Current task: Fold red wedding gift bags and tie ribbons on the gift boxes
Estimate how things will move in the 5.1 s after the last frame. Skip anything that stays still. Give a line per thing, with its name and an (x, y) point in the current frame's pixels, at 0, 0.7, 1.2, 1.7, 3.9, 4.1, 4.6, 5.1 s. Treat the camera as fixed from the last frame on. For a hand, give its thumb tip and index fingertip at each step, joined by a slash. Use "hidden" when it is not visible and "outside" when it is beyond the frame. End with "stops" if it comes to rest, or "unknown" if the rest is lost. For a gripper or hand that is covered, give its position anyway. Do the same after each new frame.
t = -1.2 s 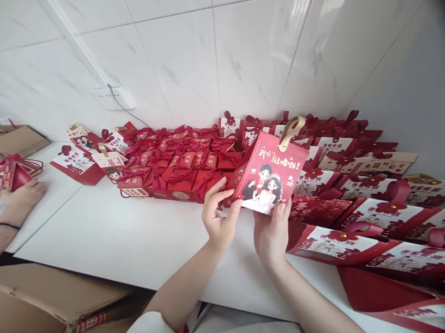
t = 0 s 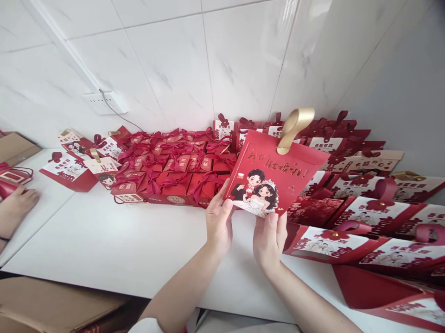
red wedding gift box with cartoon couple and gold handle: (273, 175) (217, 192) (225, 199) (256, 195) (229, 175) (229, 172) (240, 173) (240, 173)
left hand: (232, 198)/(232, 182) (186, 180)/(191, 169) (198, 180)/(203, 171) (248, 219)/(220, 190) unknown
right hand: (272, 212)/(282, 188) (265, 207)/(258, 214) (258, 204)/(262, 220) (260, 213)/(255, 186) (264, 197)/(262, 181) (249, 205)/(254, 183) (264, 197)/(254, 185) (266, 197)/(255, 184)

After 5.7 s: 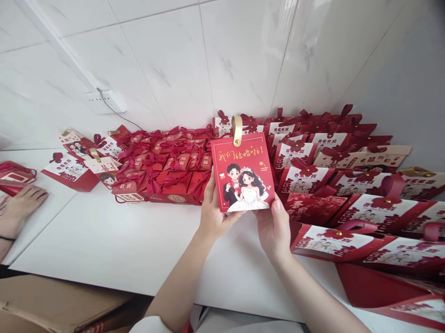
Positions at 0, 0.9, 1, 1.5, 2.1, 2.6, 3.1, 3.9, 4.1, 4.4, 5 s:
red wedding gift box with cartoon couple and gold handle: (243, 173) (248, 183) (237, 184) (232, 182) (227, 167) (231, 173) (233, 173) (235, 174) (234, 175) (235, 176) (232, 174)
left hand: (245, 210)/(232, 179) (225, 215)/(217, 183) (212, 198)/(199, 177) (229, 155)/(227, 154) (227, 149)/(223, 145) (234, 152)/(230, 149) (235, 158)/(232, 156) (236, 160)/(229, 165) (237, 159)/(232, 160) (243, 157)/(235, 161) (223, 143)/(222, 151)
right hand: (274, 198)/(264, 179) (274, 201)/(271, 182) (265, 202)/(269, 183) (254, 196)/(260, 177) (239, 139)/(233, 133) (242, 141)/(239, 141) (235, 144)/(231, 149) (237, 145)/(237, 150) (236, 145)/(236, 151) (233, 148)/(236, 153) (233, 140)/(231, 141)

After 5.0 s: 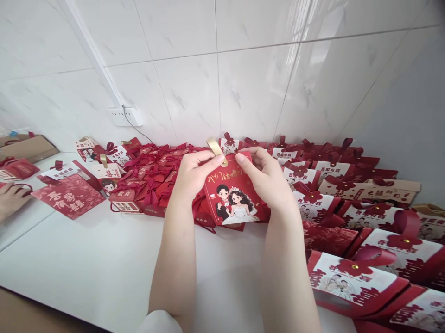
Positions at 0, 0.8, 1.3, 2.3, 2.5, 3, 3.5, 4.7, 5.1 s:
red wedding gift box with cartoon couple and gold handle: (234, 190) (228, 194) (224, 199) (231, 144) (230, 144) (227, 165) (227, 172) (232, 172) (236, 163)
left hand: (227, 157)/(225, 166) (213, 149)/(215, 147) (198, 143)/(209, 151) (210, 143)/(221, 142) (214, 147)/(219, 142) (215, 169)/(219, 161) (219, 182)/(213, 181) (221, 169)/(219, 172) (209, 154)/(221, 145)
right hand: (237, 155)/(236, 157) (229, 168)/(232, 178) (225, 168)/(226, 180) (258, 142)/(241, 141) (256, 147)/(244, 143) (244, 172)/(242, 171) (244, 181)/(242, 182) (242, 170)/(246, 164) (224, 178)/(252, 137)

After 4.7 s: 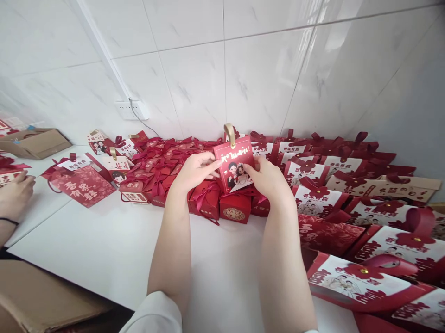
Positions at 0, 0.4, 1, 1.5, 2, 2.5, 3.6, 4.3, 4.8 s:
red wedding gift box with cartoon couple and gold handle: (236, 166) (240, 156) (234, 154) (231, 148) (239, 157) (241, 167) (230, 174) (234, 176) (235, 176)
left hand: (225, 162)/(223, 166) (213, 147)/(226, 138) (219, 156)/(226, 153) (212, 170)/(217, 147) (220, 171)/(218, 148) (230, 155)/(232, 164) (223, 142)/(226, 148) (234, 150)/(232, 154) (235, 148)/(234, 153)
right hand: (246, 164)/(250, 158) (228, 171)/(257, 130) (243, 155)/(235, 139) (250, 145)/(236, 142) (276, 138)/(251, 138) (267, 139)/(253, 142) (241, 146)/(240, 145) (238, 147)/(241, 153) (239, 148)/(243, 147)

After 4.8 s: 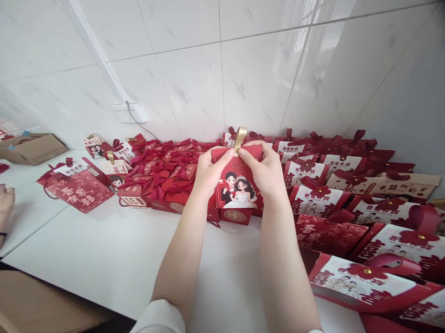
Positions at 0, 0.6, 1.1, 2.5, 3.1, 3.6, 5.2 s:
red wedding gift box with cartoon couple and gold handle: (236, 178) (233, 182) (233, 182) (235, 184) (232, 180) (239, 182) (230, 167)
left hand: (235, 149)/(234, 154) (233, 152)/(231, 154) (233, 155)/(229, 157) (231, 156)/(230, 158) (239, 156)/(230, 160) (236, 153)/(234, 157) (190, 158)/(203, 145)
right hand: (239, 149)/(243, 148) (240, 152)/(242, 143) (236, 156)/(238, 145) (241, 156)/(242, 149) (240, 155)/(246, 146) (244, 151)/(250, 142) (258, 142)/(254, 149)

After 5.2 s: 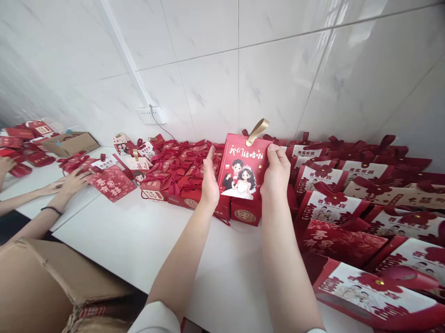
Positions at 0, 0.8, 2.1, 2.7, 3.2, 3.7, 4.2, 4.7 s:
red wedding gift box with cartoon couple and gold handle: (243, 167) (247, 168) (232, 169) (239, 170) (250, 173) (248, 176) (255, 181) (249, 170)
left hand: (207, 157)/(219, 146) (226, 197)/(249, 188) (243, 202)/(196, 179) (227, 190)/(221, 177) (231, 195)/(226, 181) (238, 207)/(220, 174) (245, 218)/(243, 203) (231, 200)/(232, 193)
right hand: (271, 144)/(267, 151) (280, 145)/(273, 147) (249, 148)/(244, 150) (254, 145)/(250, 148) (265, 146)/(255, 152) (277, 144)/(256, 148) (285, 146)/(262, 149) (279, 143)/(263, 146)

